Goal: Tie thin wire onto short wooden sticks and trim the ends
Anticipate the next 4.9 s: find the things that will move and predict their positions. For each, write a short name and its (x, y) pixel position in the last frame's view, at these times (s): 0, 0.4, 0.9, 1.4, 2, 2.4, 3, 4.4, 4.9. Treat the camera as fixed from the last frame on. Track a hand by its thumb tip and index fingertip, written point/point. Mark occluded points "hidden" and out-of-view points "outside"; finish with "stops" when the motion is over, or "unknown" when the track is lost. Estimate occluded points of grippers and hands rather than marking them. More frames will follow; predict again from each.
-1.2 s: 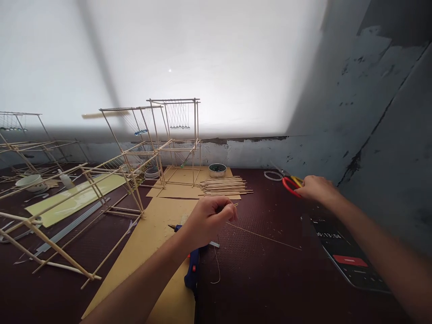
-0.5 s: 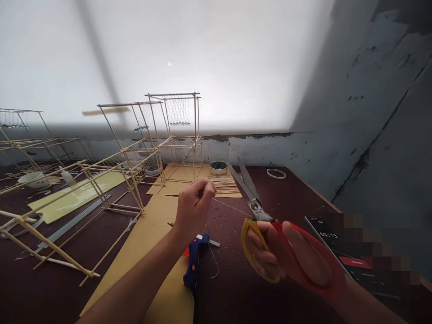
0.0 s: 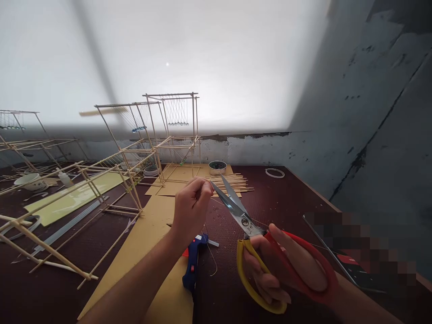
long thin golden wire: (213, 198) (218, 195) (222, 198) (224, 200) (225, 202) (228, 204) (231, 208) (236, 215) (237, 217)
left hand: (208, 183)/(212, 198) (218, 190)/(220, 206) (223, 194)/(222, 211) (223, 196)/(222, 213) (224, 199)/(217, 215) (228, 205)/(218, 219) (230, 214)/(220, 223) (233, 221)/(224, 230) (236, 224)/(227, 232)
right hand: (267, 217)/(261, 269) (270, 214)/(260, 268) (275, 213)/(258, 264) (275, 213)/(259, 264) (276, 213)/(259, 267) (272, 215)/(257, 269) (266, 219)/(256, 271) (277, 226)/(243, 269) (273, 219)/(247, 281)

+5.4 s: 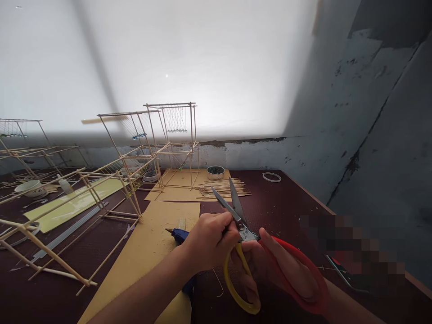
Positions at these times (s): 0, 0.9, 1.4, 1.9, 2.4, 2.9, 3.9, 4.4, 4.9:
scissors with red and yellow handles: (249, 237) (249, 236) (253, 234) (261, 222) (264, 215) (275, 205) (268, 207) stops
long thin golden wire: (233, 220) (233, 220) (238, 225) (219, 243) (217, 248) (225, 231) (212, 232) (219, 227) (217, 227)
short piece of thin golden wire: hidden hidden hidden hidden hidden hidden (239, 215) (256, 178) (208, 120)
left hand: (232, 228)/(222, 236) (232, 228)/(223, 236) (239, 235)/(228, 242) (227, 213)/(216, 225) (226, 202)/(226, 218) (223, 197)/(223, 209) (222, 197)/(226, 205) (223, 200)/(228, 208) (226, 204)/(229, 213)
right hand: (261, 222)/(249, 279) (263, 224)/(235, 271) (272, 215)/(239, 263) (260, 220)/(245, 244) (246, 224)/(246, 226) (268, 213)/(279, 213) (249, 203)/(249, 208) (256, 169)/(257, 175) (212, 116)/(211, 118)

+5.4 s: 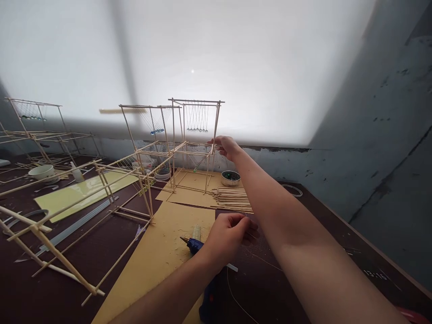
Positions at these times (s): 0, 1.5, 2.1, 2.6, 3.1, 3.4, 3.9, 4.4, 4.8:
long thin golden wire: (241, 245) (242, 235) (264, 246) (266, 249) (261, 238) stops
left hand: (254, 220)/(259, 232) (251, 210)/(261, 221) (263, 217)/(270, 225) (263, 219)/(261, 219) (256, 213)/(255, 216) (255, 212)/(254, 216) (256, 213)/(253, 217) (263, 221)/(261, 225) (261, 219)/(260, 223)
right hand: (212, 137)/(211, 141) (256, 239)/(240, 235) (259, 230)/(253, 240) (263, 231)/(258, 241) (262, 231)/(257, 240) (262, 231)/(256, 240) (261, 230)/(254, 237) (262, 232)/(257, 244) (261, 233)/(259, 246)

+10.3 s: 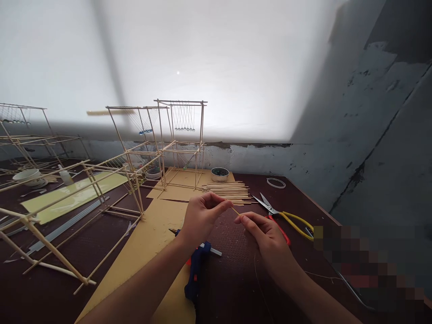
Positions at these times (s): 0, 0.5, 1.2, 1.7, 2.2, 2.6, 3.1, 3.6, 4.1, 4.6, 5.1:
scissors with red and yellow handles: (277, 214) (277, 214) (277, 214) (277, 214) (277, 214) (277, 214) (277, 214) (277, 214) (276, 215) (277, 216) (290, 181)
long thin golden wire: (238, 214) (232, 206) (232, 204) (236, 203) (245, 207) (243, 193) (237, 210) (237, 228) (222, 238) (221, 233) (228, 227)
left hand: (233, 200)/(229, 204) (191, 178)/(190, 181) (173, 177)/(173, 180) (172, 178)/(173, 181) (211, 167)/(211, 169) (240, 187)/(249, 209) (250, 189)/(269, 203) (247, 189)/(229, 206) (231, 201)/(217, 210) (231, 201)/(221, 215) (229, 206)/(222, 218)
right hand: (241, 214)/(235, 223) (245, 212)/(241, 222) (250, 208)/(246, 213) (254, 207)/(252, 210) (262, 203)/(259, 209) (250, 185)/(248, 194) (251, 180)/(262, 203) (249, 181)/(253, 196) (273, 213)/(281, 217) (275, 225)/(282, 220) (284, 186)/(282, 187)

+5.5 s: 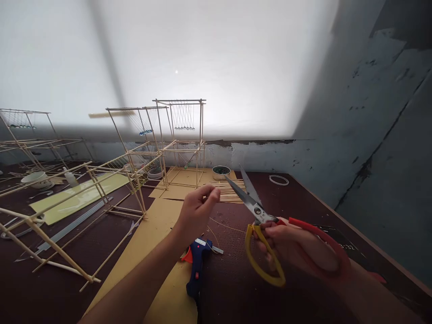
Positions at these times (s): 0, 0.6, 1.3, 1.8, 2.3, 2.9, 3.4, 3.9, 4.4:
scissors with red and yellow handles: (267, 223) (260, 236) (257, 235) (258, 233) (255, 236) (253, 237) stops
long thin golden wire: (214, 221) (213, 220) (221, 226) (220, 227) (219, 230) (224, 229) stops
left hand: (218, 190)/(215, 205) (219, 188)/(213, 204) (232, 201)/(225, 219) (231, 202)/(223, 219) (230, 201)/(221, 220) (239, 210)/(226, 226) (240, 212)/(228, 228) stops
right hand: (264, 227)/(264, 244) (261, 230)/(259, 260) (257, 236)/(253, 258) (264, 243)/(254, 267) (257, 245)/(256, 272) (252, 245)/(252, 270) (255, 242)/(248, 270) (253, 239)/(245, 266) (253, 235)/(253, 265)

